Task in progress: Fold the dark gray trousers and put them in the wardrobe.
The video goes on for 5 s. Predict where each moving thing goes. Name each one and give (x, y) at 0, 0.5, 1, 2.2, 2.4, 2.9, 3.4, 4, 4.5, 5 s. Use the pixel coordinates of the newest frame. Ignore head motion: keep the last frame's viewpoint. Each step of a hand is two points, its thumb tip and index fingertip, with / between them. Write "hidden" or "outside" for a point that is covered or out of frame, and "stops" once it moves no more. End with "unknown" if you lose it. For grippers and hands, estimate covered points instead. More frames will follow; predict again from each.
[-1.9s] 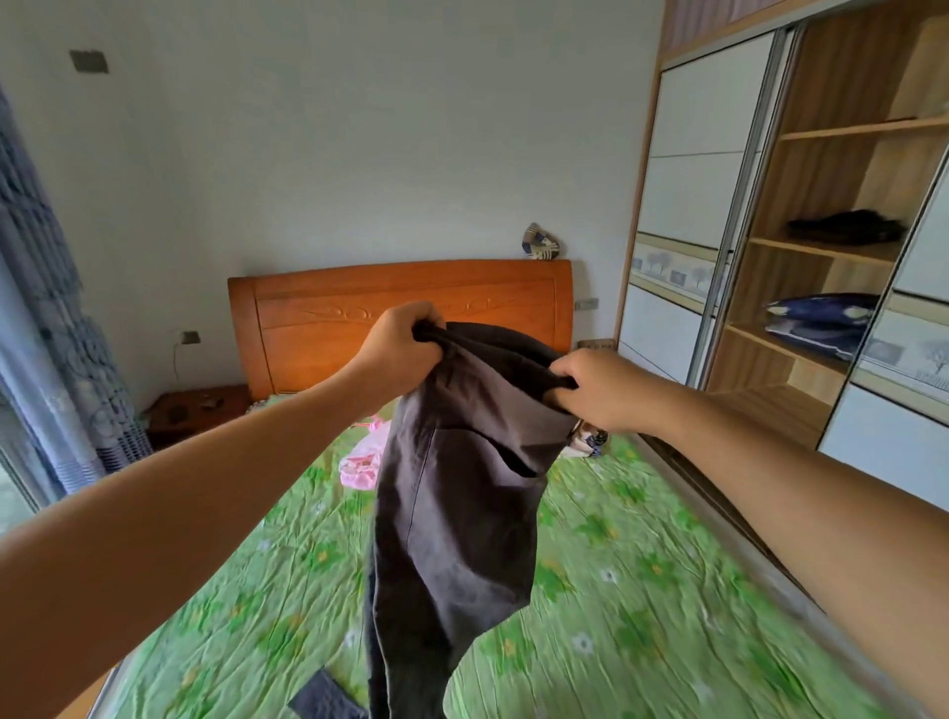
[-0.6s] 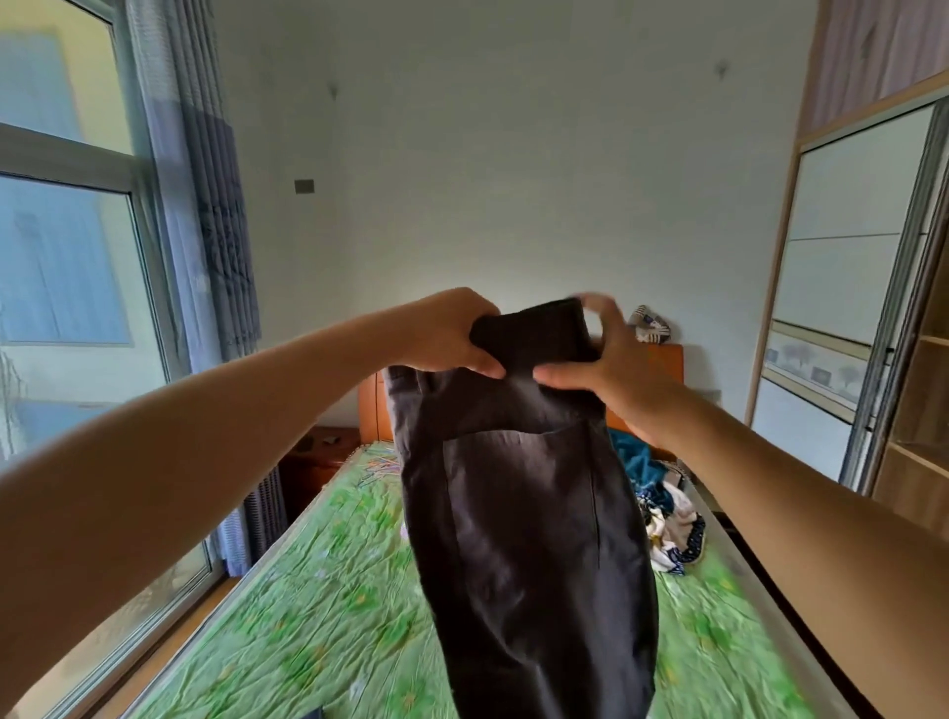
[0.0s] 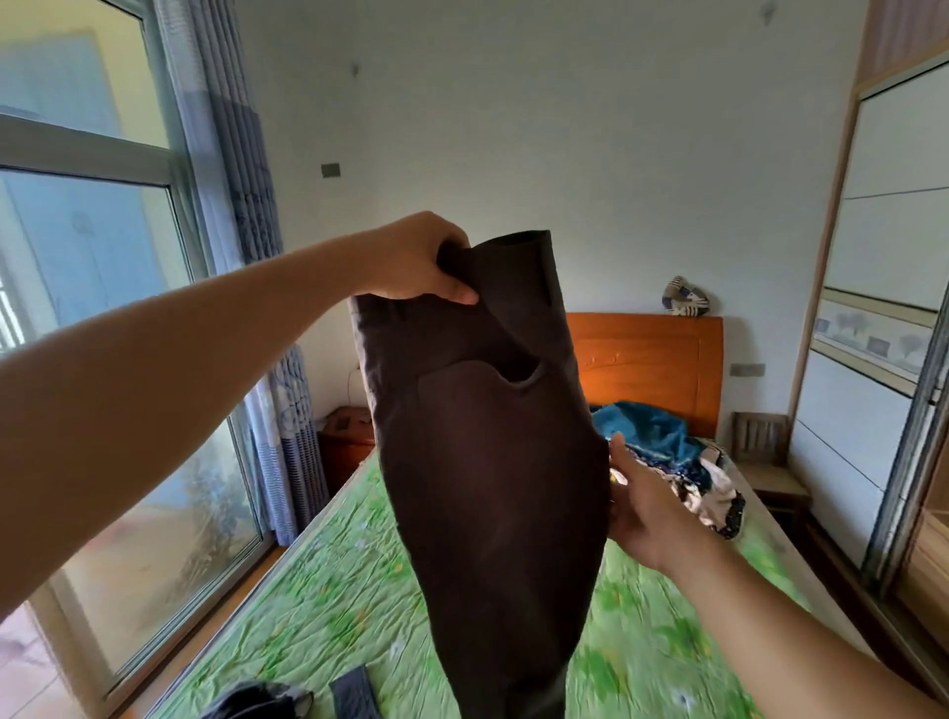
dark gray trousers: (494, 511) (442, 533) (461, 568) (483, 700) (513, 643) (514, 693) (523, 665) outside outside outside
left hand: (475, 300)/(463, 279) (403, 317)/(394, 292) (443, 352)/(430, 325) (395, 383)/(412, 359) (443, 401)/(447, 381) (467, 574)/(465, 565) (489, 536)/(489, 523) outside outside outside
right hand: (603, 438)/(569, 462) (550, 486)/(528, 479) (478, 372)/(496, 325) (594, 390)/(590, 375) (576, 404)/(582, 399) (554, 575)/(558, 576) (547, 539)/(551, 536) outside outside outside

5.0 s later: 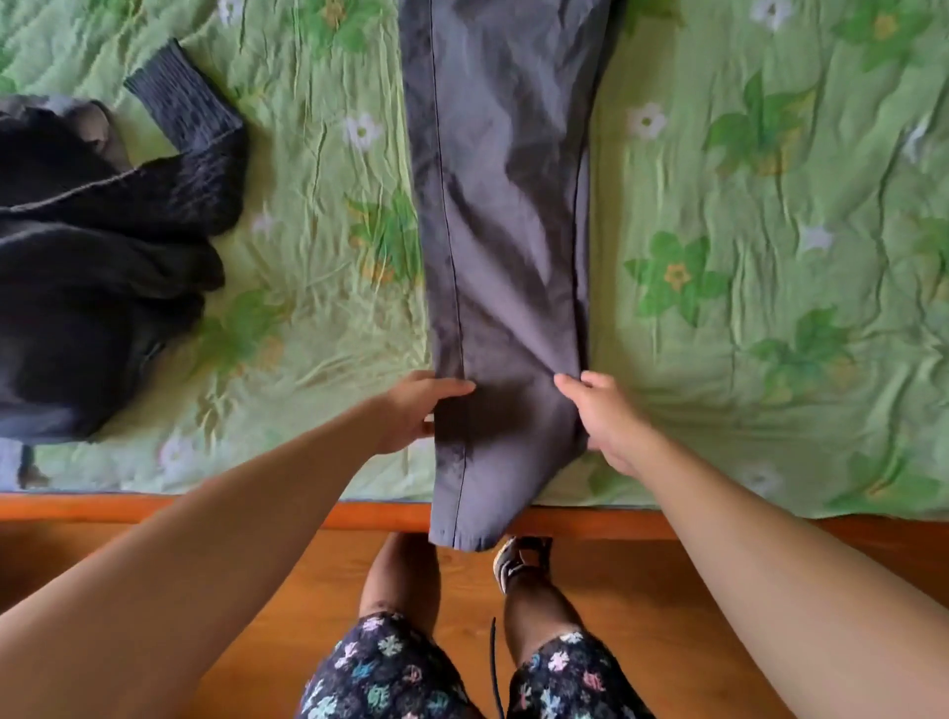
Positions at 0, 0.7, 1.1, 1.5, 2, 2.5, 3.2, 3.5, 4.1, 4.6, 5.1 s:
dark gray trousers: (501, 230) (511, 273) (510, 242) (515, 214) (512, 179) (518, 171) (515, 110) (513, 100) (514, 102) (511, 156) (510, 191)
left hand: (472, 392)/(476, 390) (477, 485)/(478, 477) (471, 405)/(467, 412) (450, 325)/(458, 314) (449, 195)/(449, 196) (448, 119)/(444, 147) (486, 13)/outside outside outside (477, 123)/(465, 72) (482, 365)/(465, 298)
right hand: (551, 371)/(551, 388) (557, 485)/(566, 501) (554, 394)/(559, 402) (568, 324)/(587, 333) (570, 201)/(590, 215) (576, 94)/(586, 119) (510, 5)/outside outside outside (513, 147)/(529, 99) (534, 361)/(546, 307)

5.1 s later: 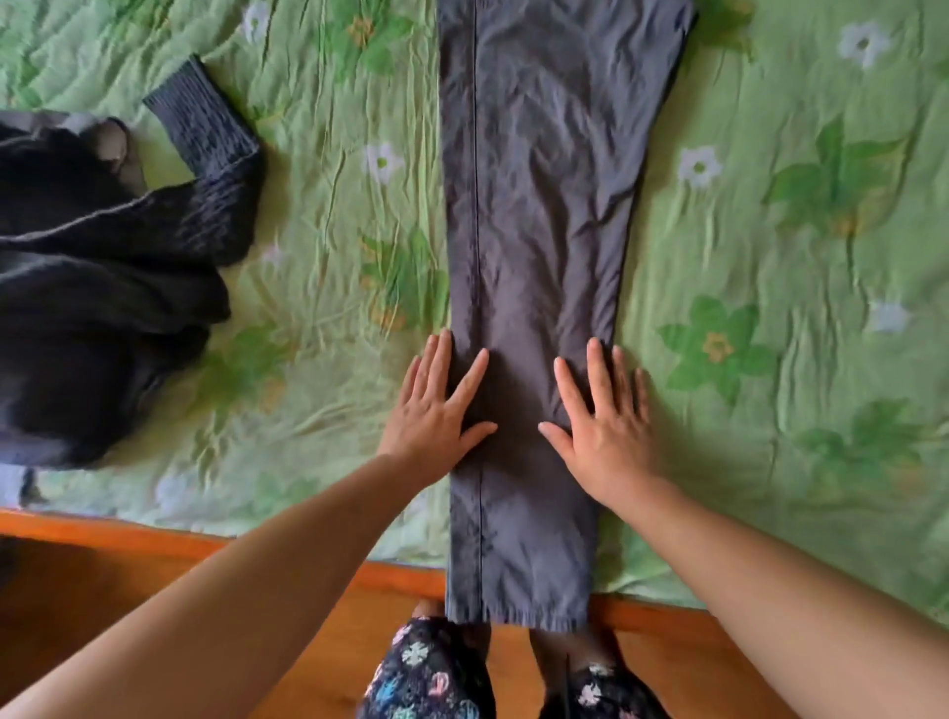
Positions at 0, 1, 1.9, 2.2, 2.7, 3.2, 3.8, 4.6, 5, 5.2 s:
dark gray trousers: (537, 237) (531, 285) (544, 174) (544, 212) (547, 185) (551, 137) (549, 172) (550, 183) (552, 148) (554, 149)
left hand: (492, 423)/(479, 350) (435, 510)/(463, 498) (475, 357)/(474, 353) (474, 398)/(476, 399) (467, 296)/(465, 280) (480, 230)/(480, 237) (473, 347)/(475, 346) (470, 186)/(468, 181) (478, 156)/(476, 168) (466, 289)/(472, 290)
right hand: (548, 422)/(567, 363) (593, 558)/(562, 524) (571, 371)/(572, 364) (577, 392)/(589, 368) (560, 301)/(586, 279) (583, 228)/(567, 242) (593, 332)/(604, 324) (583, 200)/(594, 211) (569, 167)/(573, 192) (572, 260)/(596, 271)

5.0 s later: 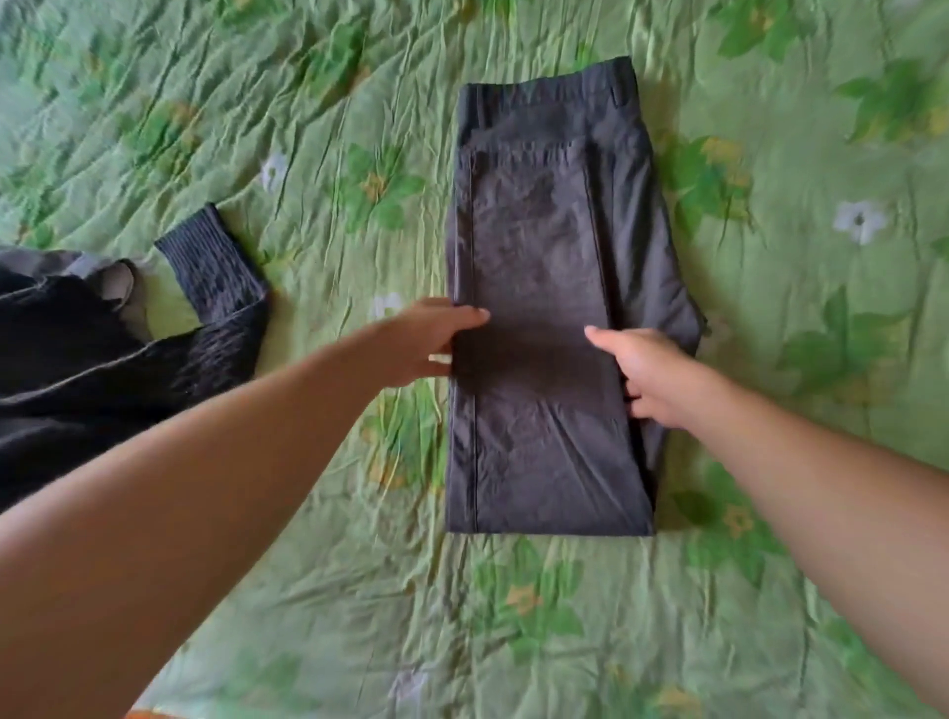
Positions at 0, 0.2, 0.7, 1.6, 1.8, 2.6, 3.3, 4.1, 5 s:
dark gray trousers: (560, 311) (562, 312) (560, 367) (558, 415) (560, 412) (561, 399) (561, 408) (570, 337) (562, 462)
left hand: (487, 321)/(485, 328) (472, 449)/(477, 446) (463, 549)/(462, 558) (470, 274)/(468, 270) (469, 264)/(458, 246) (499, 463)/(489, 402) (427, 570)/(471, 531) (470, 354)/(477, 362) (472, 536)/(478, 524)
right hand: (578, 328)/(581, 345) (582, 427)/(604, 420) (601, 547)/(610, 544) (580, 289)/(605, 301) (582, 285)/(599, 294) (550, 491)/(552, 420) (678, 587)/(643, 515) (668, 329)/(648, 358) (611, 544)/(628, 531)

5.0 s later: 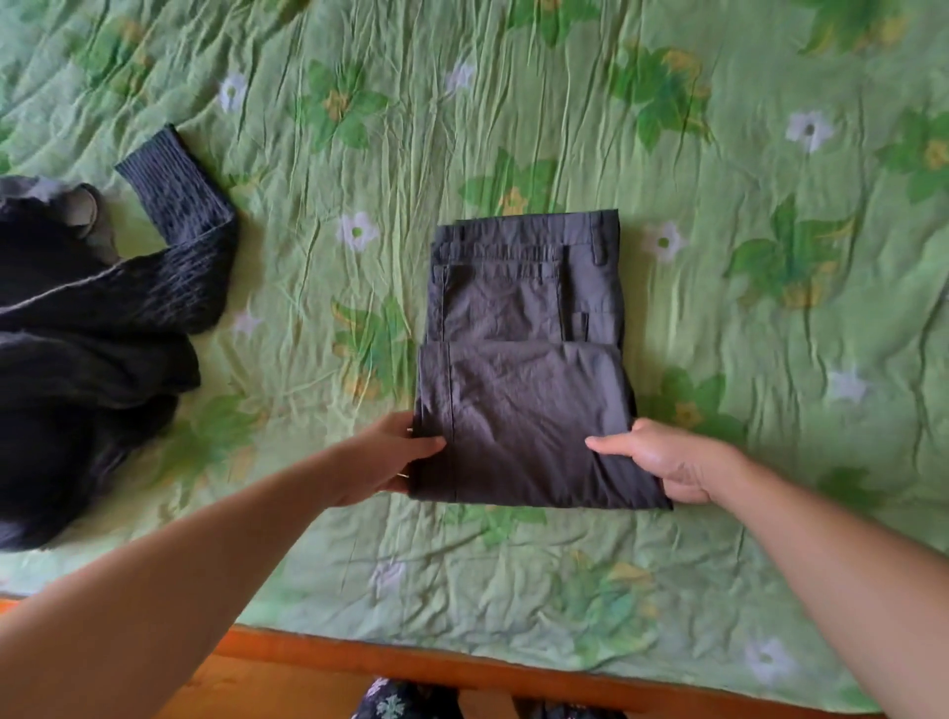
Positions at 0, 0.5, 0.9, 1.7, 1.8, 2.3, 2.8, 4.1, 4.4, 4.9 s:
dark gray trousers: (526, 371) (532, 325) (527, 334) (558, 154) (579, 79) (537, 270) (533, 270) (543, 280) (641, 172) hidden
left hand: (442, 439)/(448, 430) (441, 297)/(429, 280) (493, 267)/(476, 208) (470, 66)/(461, 42) (470, 65)/(472, 25) (486, 293)/(484, 247) (497, 256)/(488, 211) (478, 258)/(484, 211) (499, 109)/outside unknown
right hand: (569, 438)/(590, 437) (573, 284)/(603, 277) (529, 265)/(547, 210) (673, 46)/(670, 37) (700, 40)/(703, 11) (568, 322)/(571, 288) (546, 246)/(562, 210) (611, 270)/(607, 229) (800, 132)/(780, 19) unknown

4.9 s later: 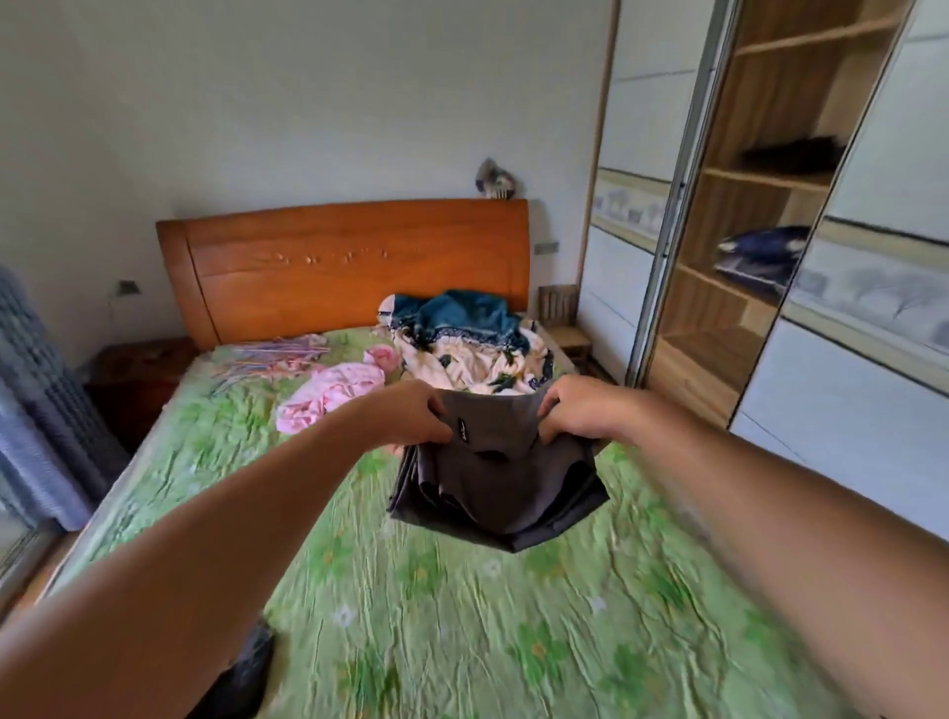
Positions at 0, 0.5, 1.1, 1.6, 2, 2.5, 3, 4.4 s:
dark gray trousers: (500, 467) outside outside outside outside outside (826, 254) (723, 169)
left hand: (442, 435)/(432, 430) (863, 379)/(828, 376) outside outside outside (944, 279)/(928, 275) (795, 241)/(785, 240) (702, 159)/(704, 159)
right hand: (538, 440)/(540, 432) outside outside outside outside outside (860, 236)/(851, 236) (750, 159)/(748, 159)

